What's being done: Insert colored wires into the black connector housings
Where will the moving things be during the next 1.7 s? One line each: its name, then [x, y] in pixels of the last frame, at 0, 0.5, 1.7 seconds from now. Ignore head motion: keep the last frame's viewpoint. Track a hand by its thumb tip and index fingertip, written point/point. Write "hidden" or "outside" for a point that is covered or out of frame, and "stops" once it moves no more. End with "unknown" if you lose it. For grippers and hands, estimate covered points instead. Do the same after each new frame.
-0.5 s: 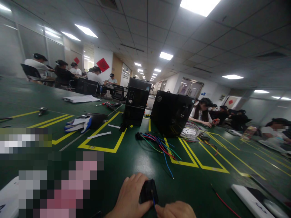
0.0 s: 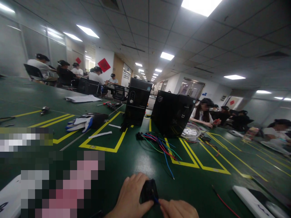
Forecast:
black connector housing: [149, 191] [149, 191] [142, 175]
left hand: [149, 202]/[150, 187] [150, 203]/[150, 186] [141, 183]/[142, 165]

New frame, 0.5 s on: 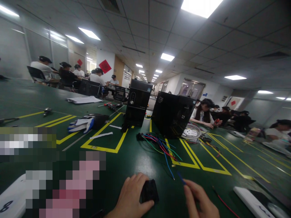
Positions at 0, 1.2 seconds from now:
black connector housing: [150, 191] [142, 175]
left hand: [150, 203]/[150, 186] [141, 183]/[142, 166]
right hand: [191, 187]/[190, 179] [185, 172]/[180, 176]

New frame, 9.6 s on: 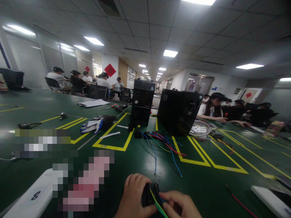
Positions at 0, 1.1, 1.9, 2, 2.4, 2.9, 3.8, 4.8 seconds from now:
blue wire: [164, 200] [166, 205] [166, 202] [166, 202] [170, 198] [167, 206] [174, 207] [161, 207]
left hand: [157, 205]/[151, 188] [155, 206]/[153, 190] [158, 208]/[154, 192] [159, 208]/[154, 191] [155, 207]/[154, 190] [153, 206]/[152, 190] [157, 211]/[154, 191] [156, 210]/[154, 190]
right hand: [164, 202]/[159, 199] [165, 203]/[159, 203] [167, 201]/[161, 201] [166, 204]/[160, 202] [172, 199]/[165, 199] [168, 206]/[161, 207] [171, 208]/[165, 208] [164, 209]/[160, 217]

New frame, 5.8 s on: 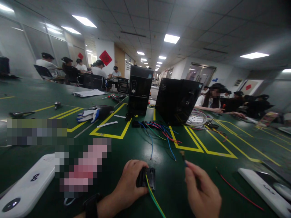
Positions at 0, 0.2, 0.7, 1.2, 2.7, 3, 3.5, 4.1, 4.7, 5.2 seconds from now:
blue wire: [186, 163] [221, 159] [208, 177] [206, 178] [202, 172] [202, 170] [183, 136] [167, 144] [190, 148] [193, 132]
black connectors with multicolored wires: [160, 130] [160, 130] [160, 130] [160, 130] [160, 130] [160, 130] [160, 130] [159, 128] [175, 132] [182, 136]
right hand: [187, 171]/[185, 164] [217, 162]/[219, 155] [208, 176]/[206, 178] [205, 176]/[205, 180] [203, 171]/[199, 167] [202, 169]/[199, 169] [179, 133]/[183, 132] [162, 127]/[165, 125] [182, 133]/[184, 131] [189, 124]/[199, 123]

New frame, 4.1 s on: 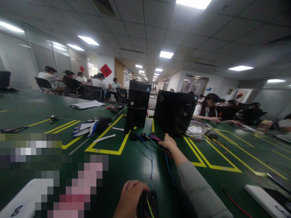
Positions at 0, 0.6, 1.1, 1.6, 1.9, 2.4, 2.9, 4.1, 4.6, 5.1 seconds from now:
black connector housing: [134, 137] [134, 137] [134, 137] [134, 137] [140, 140] [151, 142] stops
blue wire: [151, 154] [151, 154] [151, 154] [151, 153] [160, 152] [172, 158] hidden hidden [172, 158] [172, 158]
blue wire: [167, 159] [191, 162] [193, 145] [149, 145] [157, 146] [168, 141] [157, 139] hidden [160, 148] [160, 148]
black connectors with multicolored wires: [158, 142] [175, 146] [182, 150] stops
left hand: outside/[149, 194] outside/[149, 196] outside/[149, 197] outside/[149, 195] outside/[149, 195] outside/[149, 195] [147, 201]/[150, 194] outside/[149, 195] [145, 209]/[147, 189] [146, 209]/[147, 190]
right hand: [161, 140]/[164, 137] [182, 146]/[184, 144] [188, 136]/[198, 135] [145, 146]/[148, 146] [154, 147]/[156, 147] [163, 141]/[164, 140] [152, 136]/[153, 134] [150, 137]/[151, 134] [157, 208]/outside [153, 214]/outside

